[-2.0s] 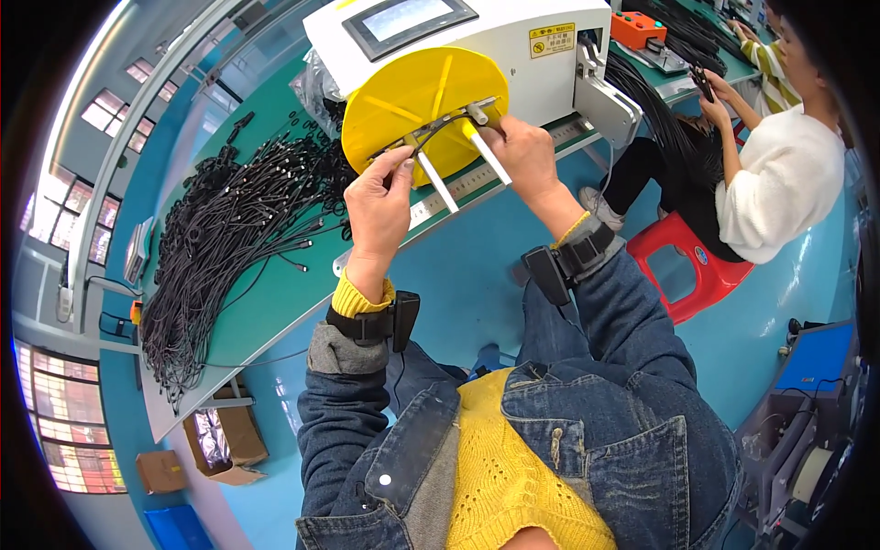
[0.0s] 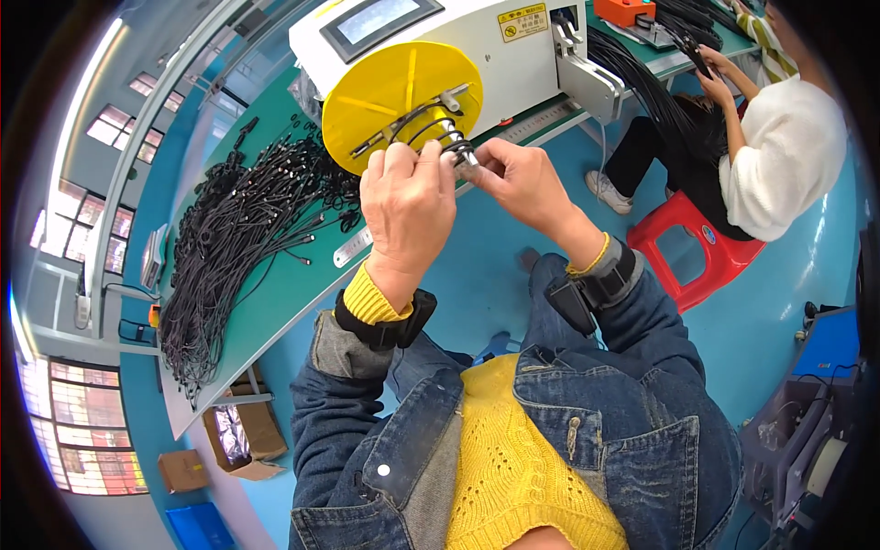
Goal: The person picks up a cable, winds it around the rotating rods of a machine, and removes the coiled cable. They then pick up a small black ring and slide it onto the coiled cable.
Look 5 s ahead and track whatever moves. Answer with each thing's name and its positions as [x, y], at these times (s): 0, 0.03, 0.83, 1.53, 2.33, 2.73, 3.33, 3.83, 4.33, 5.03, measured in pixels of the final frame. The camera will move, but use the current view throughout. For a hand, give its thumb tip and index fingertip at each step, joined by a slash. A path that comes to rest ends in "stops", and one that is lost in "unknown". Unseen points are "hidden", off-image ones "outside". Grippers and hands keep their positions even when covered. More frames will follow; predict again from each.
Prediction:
black cable: [443, 140] [443, 138] [451, 151] [467, 291] [459, 323] [439, 322] [398, 342] [317, 250] [310, 234] [351, 277]
small black ring: hidden hidden hidden hidden hidden hidden hidden [350, 220] [363, 207] [378, 273]
left hand: [439, 164]/[426, 131] [439, 165]/[425, 131] [446, 162]/[428, 155] [468, 287]/[463, 269] [474, 311]/[482, 323] [460, 331]/[457, 335] [415, 344]/[415, 344] [340, 243]/[335, 246] [334, 224]/[327, 224] [375, 275]/[374, 273]
right hand: [474, 174]/[483, 163] [469, 171]/[479, 156] [449, 165]/[454, 125] [483, 269]/[480, 255] [469, 306]/[467, 291] [443, 317]/[434, 312] [361, 250]/[357, 246] [347, 215]/[353, 210] [357, 193]/[362, 201] [378, 269]/[380, 277]

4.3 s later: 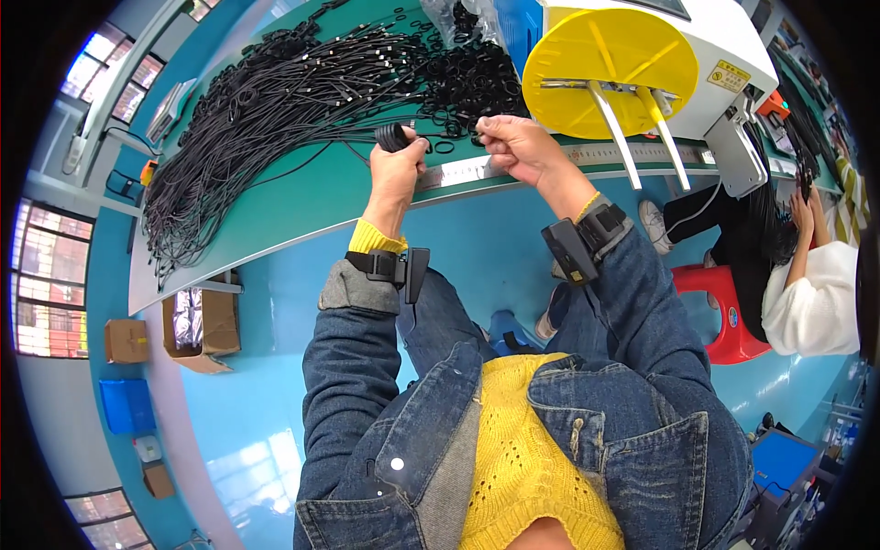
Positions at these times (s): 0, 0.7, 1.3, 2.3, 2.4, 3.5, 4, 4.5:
black cable: [393, 137] [445, 212] [508, 268] [501, 288] [493, 297] hidden hidden hidden
black cable: hidden hidden hidden hidden hidden [237, 118] [455, 234] [611, 227]
small black ring: [478, 137] [481, 222] [520, 249] hidden hidden hidden hidden hidden
left hand: [428, 140]/[420, 136] [476, 222]/[473, 219] [523, 299]/[524, 288] [526, 310]/[516, 311] [509, 315]/[501, 318] [238, 113]/[233, 112] [371, 222]/[378, 210] [591, 230]/[602, 214]
right hand: [481, 120]/[481, 131] [487, 218]/[482, 227] [527, 278]/[514, 250] [492, 284]/[507, 274] [504, 290]/[515, 284] [537, 311]/[543, 311] [608, 247]/[655, 198] [641, 255]/[656, 230]

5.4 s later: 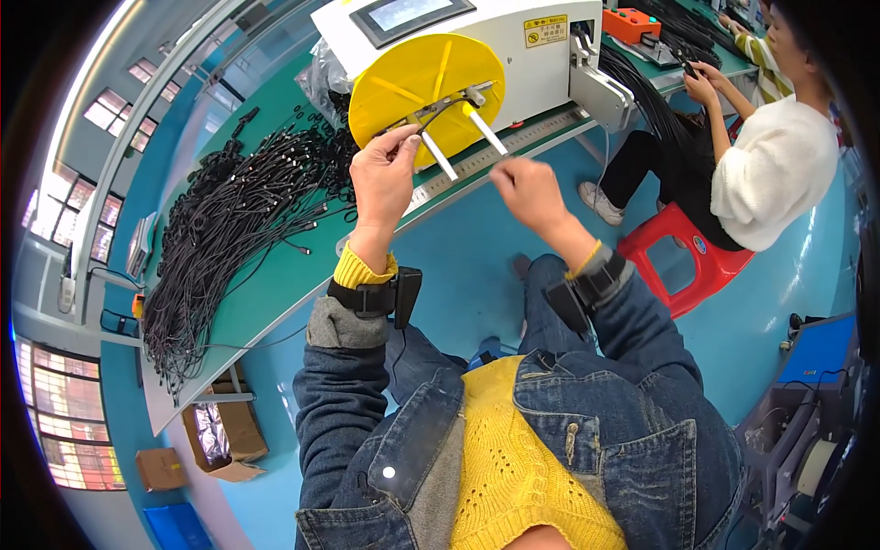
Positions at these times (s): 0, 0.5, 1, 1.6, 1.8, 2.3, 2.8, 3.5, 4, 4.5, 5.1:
black cable: [433, 114] [427, 120] [441, 141] [470, 131] [466, 137] [473, 138] [497, 165] [455, 296] [462, 315] [457, 319] [418, 320]
left hand: [416, 139]/[415, 132] [409, 156]/[406, 142] [426, 185]/[421, 165] [463, 149]/[460, 118] [447, 154]/[423, 118] [464, 151]/[448, 126] [489, 180]/[471, 173] [471, 280]/[477, 288] [487, 315]/[483, 326] [476, 315]/[473, 332] [441, 329]/[438, 333]
right hand: [497, 174]/[500, 171] [520, 269]/[521, 269] [515, 264]/[514, 264] [489, 161]/[495, 149] [482, 162]/[492, 123] [470, 170]/[472, 111] [495, 173]/[507, 151] [461, 284]/[465, 273] [467, 304]/[469, 292] [468, 306]/[466, 299] [425, 303]/[416, 297]

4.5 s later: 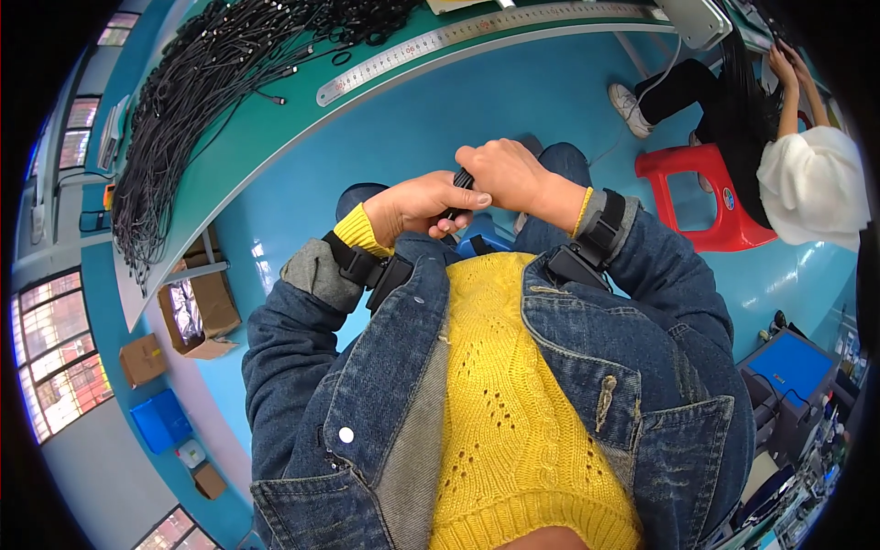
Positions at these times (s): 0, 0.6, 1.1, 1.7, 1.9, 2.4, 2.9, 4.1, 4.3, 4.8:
black cable: [459, 192] [410, 187] [325, 168] [378, 145] [418, 162] [424, 173] [435, 166] hidden hidden hidden
black cable: hidden hidden hidden hidden hidden hidden hidden [266, 76] [187, 79] [356, 72]
small black ring: [341, 58] [341, 58] [316, 85] [413, 182] [447, 150] [431, 196] hidden hidden hidden hidden
left hand: [485, 192]/[477, 211] [437, 201]/[433, 205] [358, 158]/[359, 162] [407, 152]/[407, 156] [445, 178]/[440, 181] [445, 188]/[434, 165] [468, 192]/[458, 172] [262, 73]/[259, 69] [182, 67]/[187, 64] [276, 82]/[277, 83]
right hand: [475, 179]/[473, 170] [422, 166]/[411, 158] [325, 89]/[339, 88] [441, 194]/[441, 207] [454, 173]/[452, 164] [432, 191]/[427, 171] [406, 170]/[435, 151] [494, 207]/[502, 196] [500, 208]/[506, 197] [517, 92]/[533, 36]

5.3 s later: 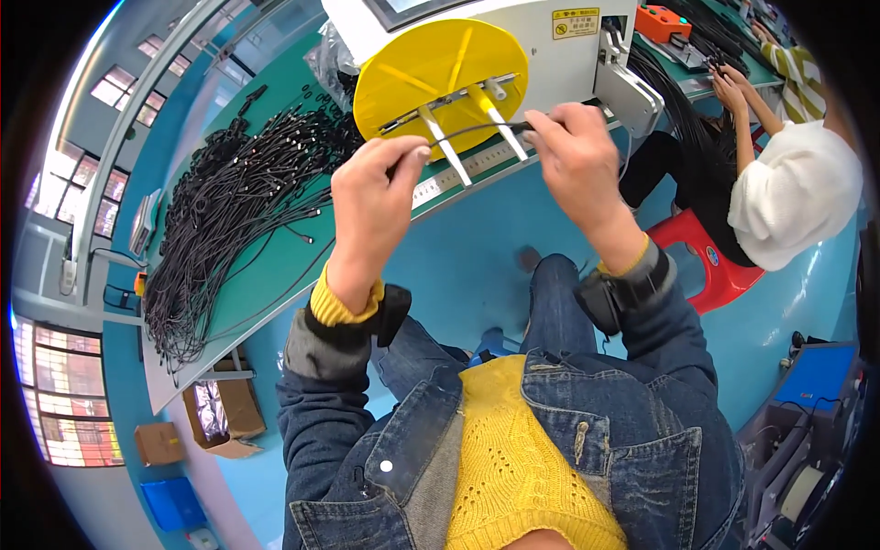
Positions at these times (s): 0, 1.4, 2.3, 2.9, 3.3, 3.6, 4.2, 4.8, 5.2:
black cable: [465, 131] [430, 131] [488, 122] [481, 127] [494, 140] [514, 178] [458, 316] [474, 325] [480, 307]
left hand: [419, 154]/[417, 148] [406, 164]/[400, 149] [487, 152]/[471, 113] [466, 148]/[436, 107] [487, 158]/[466, 148] [500, 196]/[485, 190] [456, 292]/[467, 281] [501, 336]/[493, 344] [502, 310]/[497, 323]
right hand: [536, 136]/[532, 113] [534, 283]/[535, 281] [501, 161]/[513, 136] [483, 163]/[489, 89] [485, 149]/[503, 117] [503, 186]/[520, 164] [471, 291]/[476, 276] [487, 317]/[489, 300] [481, 297]/[479, 289]

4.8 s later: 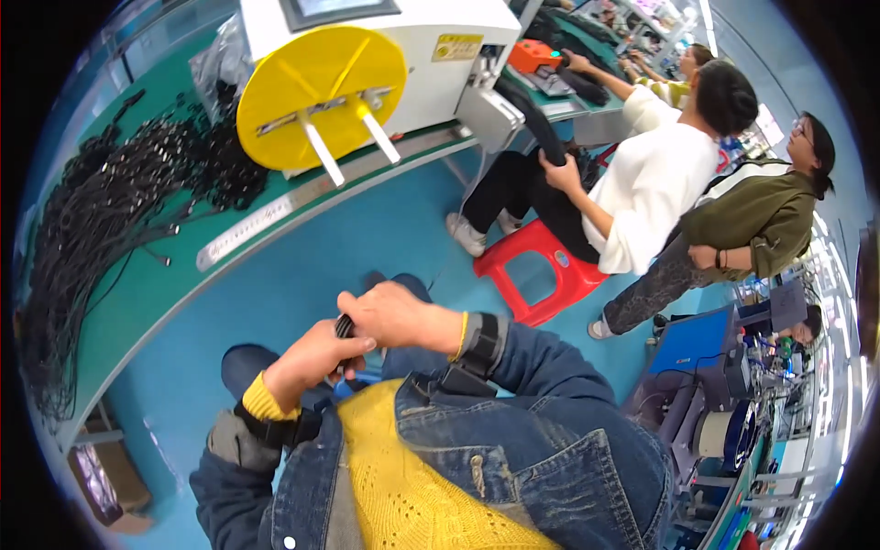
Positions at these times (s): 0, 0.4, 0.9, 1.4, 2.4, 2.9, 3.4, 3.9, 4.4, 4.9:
black cable: [344, 334] [347, 315] [338, 319] [329, 341] [268, 331] [230, 284] [268, 291] [306, 304] [300, 304] [319, 318]
small black ring: hidden hidden hidden hidden hidden [248, 245] [293, 292] [314, 281] hidden hidden
left hand: [374, 341]/[366, 351] [372, 315]/[367, 330] [350, 310]/[360, 337] [352, 347]/[354, 353] [285, 331]/[290, 332] [250, 274]/[256, 279] [286, 277]/[292, 286] [329, 313]/[327, 321] [333, 326]/[326, 304] [332, 316]/[342, 322]
right hand: [354, 326]/[355, 308] [347, 305]/[344, 299] [344, 308]/[340, 304] [336, 325]/[325, 318] [229, 176]/[233, 171] [248, 238]/[242, 237] [313, 299]/[306, 301] [328, 292]/[304, 274] [322, 281]/[324, 283] [297, 285]/[318, 293]

